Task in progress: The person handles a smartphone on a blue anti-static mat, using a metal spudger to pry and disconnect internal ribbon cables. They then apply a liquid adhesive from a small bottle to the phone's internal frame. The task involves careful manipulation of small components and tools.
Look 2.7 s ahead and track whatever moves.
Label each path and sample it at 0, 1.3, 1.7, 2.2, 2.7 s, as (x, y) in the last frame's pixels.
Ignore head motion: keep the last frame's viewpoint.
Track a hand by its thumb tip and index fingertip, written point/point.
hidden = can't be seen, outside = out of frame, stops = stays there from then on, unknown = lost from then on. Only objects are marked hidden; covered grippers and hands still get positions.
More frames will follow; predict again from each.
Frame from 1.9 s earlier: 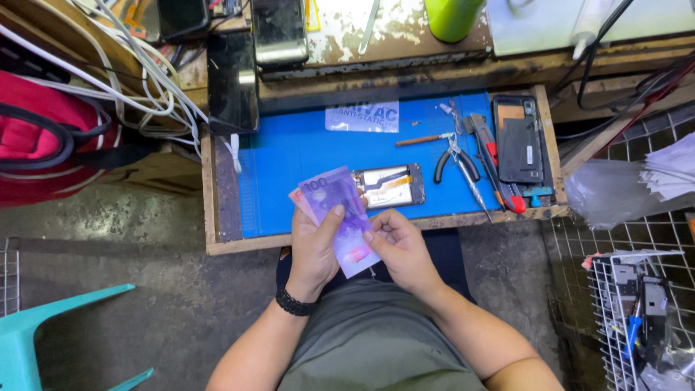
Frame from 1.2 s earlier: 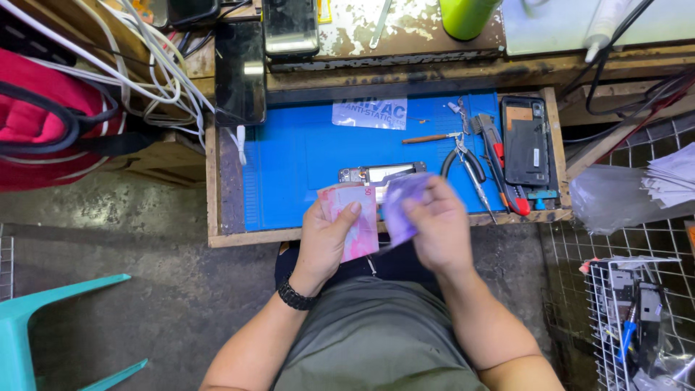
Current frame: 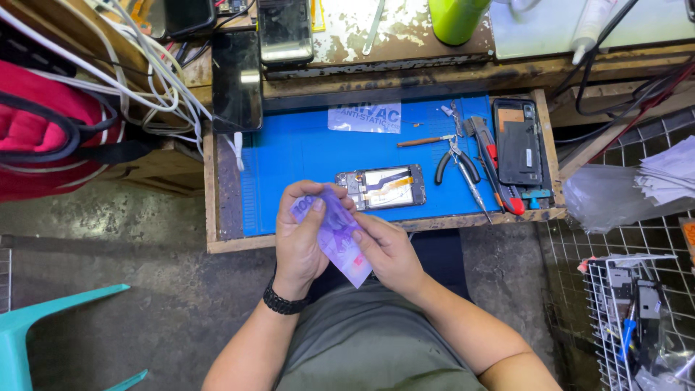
purple and red banknotes: (338, 236) (341, 231) (343, 227) (362, 229) (342, 233)
left hand: (322, 199)/(318, 183) (324, 203)/(309, 179) (329, 205)/(321, 188) (356, 236)/(351, 219) (341, 221)/(339, 214)
right hand: (355, 232)/(346, 214) (364, 237)/(358, 232) (366, 241)/(360, 233) (376, 216)/(370, 210) (363, 229)/(355, 224)

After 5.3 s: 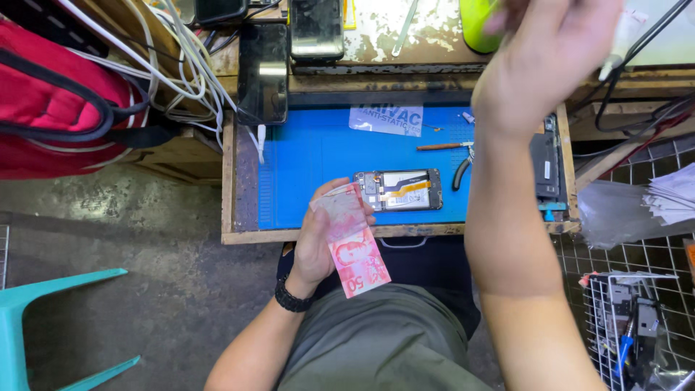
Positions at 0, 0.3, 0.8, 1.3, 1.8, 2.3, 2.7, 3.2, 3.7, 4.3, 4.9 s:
purple and red banknotes: (351, 239) (354, 227) (356, 218) (348, 212) (354, 218) (353, 216) (354, 215) (351, 210) (361, 221) (350, 211) (382, 223)
left hand: (318, 209)/(345, 182) (347, 202)/(348, 178) (341, 198)/(347, 174) (337, 212)/(328, 185) (355, 217)/(339, 189) (353, 213)/(330, 185) (354, 210)/(329, 184) (337, 202)/(325, 178) (346, 218)/(346, 189) (334, 201)/(339, 183) (372, 223)/(373, 197)

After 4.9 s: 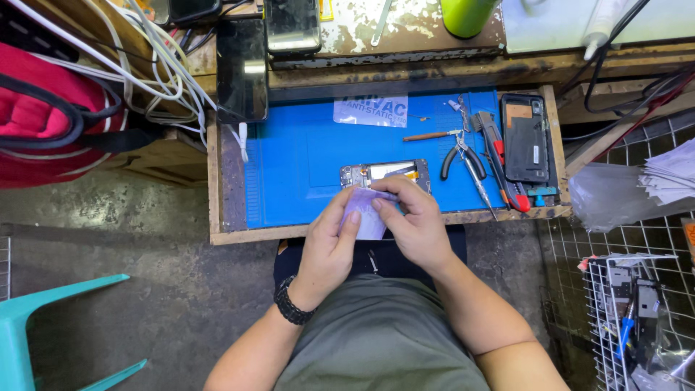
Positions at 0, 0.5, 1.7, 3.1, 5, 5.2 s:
purple and red banknotes: (366, 212) (330, 199) (313, 199) (329, 202) hidden hidden
left hand: (355, 212)/(356, 186) (312, 193)/(312, 186) (302, 203)/(304, 190) (312, 197)/(320, 200) (327, 206)/(325, 186) (325, 202)/(322, 183)
right hand: (376, 204)/(374, 190) (356, 208)/(355, 181) (325, 201)/(314, 183) (353, 222)/(341, 198) unknown

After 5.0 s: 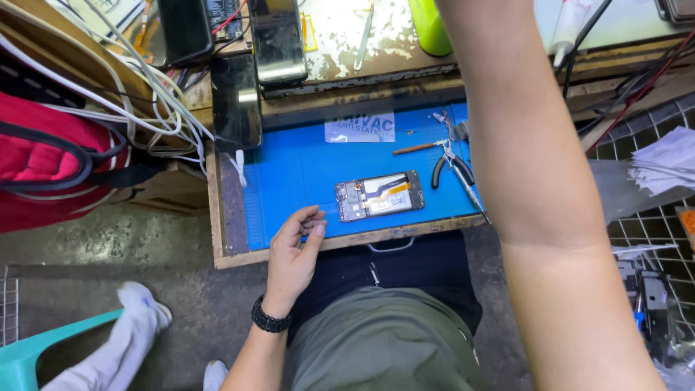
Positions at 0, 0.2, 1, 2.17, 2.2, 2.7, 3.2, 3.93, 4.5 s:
metal tweezers: (364, 39) (364, 39) (364, 39) (375, 1) (374, 0) (381, 18) (385, 38) (391, 66) (391, 66)
left hand: (320, 229)/(316, 210) (317, 226)/(313, 207) (334, 138)/(330, 126) (336, 127)/(333, 121) (336, 127)/(333, 121) (333, 125)/(329, 119) (332, 131)/(329, 125) (358, 227)/(357, 182) (360, 225)/(357, 183)

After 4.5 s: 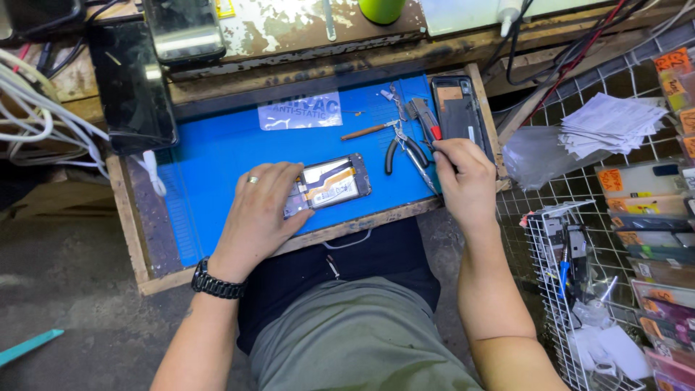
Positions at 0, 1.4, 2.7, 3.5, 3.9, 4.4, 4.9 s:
silver precision screwdriver: (421, 172) (421, 172) hidden (411, 163) (414, 166) (420, 161) (392, 179)
thin dark screwdriver: (433, 149) (379, 134) hidden hidden hidden hidden (430, 166)
left hand: (309, 214)/(299, 167) (307, 219)/(285, 159) stops
right hand: (436, 155)/(435, 143) (376, 143)/(394, 108) (381, 140)/(366, 120) (425, 171)/(424, 160) (421, 176)/(425, 165) (405, 173)/(443, 140) (388, 183)/(410, 159)

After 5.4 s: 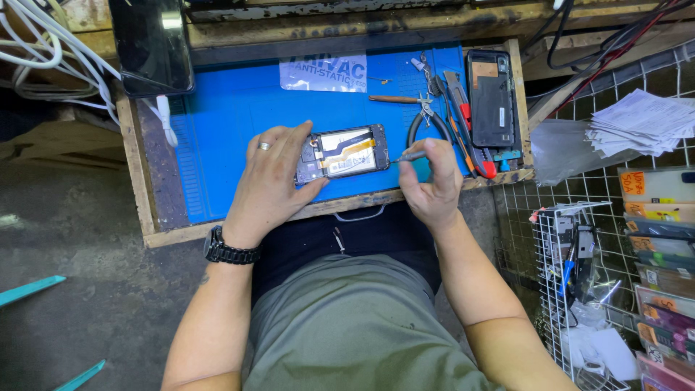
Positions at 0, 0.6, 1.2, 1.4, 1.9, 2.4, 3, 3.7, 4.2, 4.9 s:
silver precision screwdriver: (414, 155) (411, 153) (409, 156) (407, 155) (423, 151) (423, 116) (407, 118) (404, 116) (408, 115) (400, 111)
left hand: (323, 182)/(307, 125) (324, 183)/(308, 125) (323, 184)/(307, 125) (323, 183)/(307, 125) (326, 187)/(312, 130) (331, 180)/(320, 132) (314, 189)/(296, 130) stops
right hand: (404, 159)/(428, 138) (410, 154)/(419, 133) (404, 159)/(412, 132) (400, 159)/(408, 133) (413, 157)/(441, 129) (410, 125)/(436, 97) (397, 121)/(404, 98) (398, 115)/(404, 88) (399, 117)/(415, 91) (395, 115)/(404, 90)

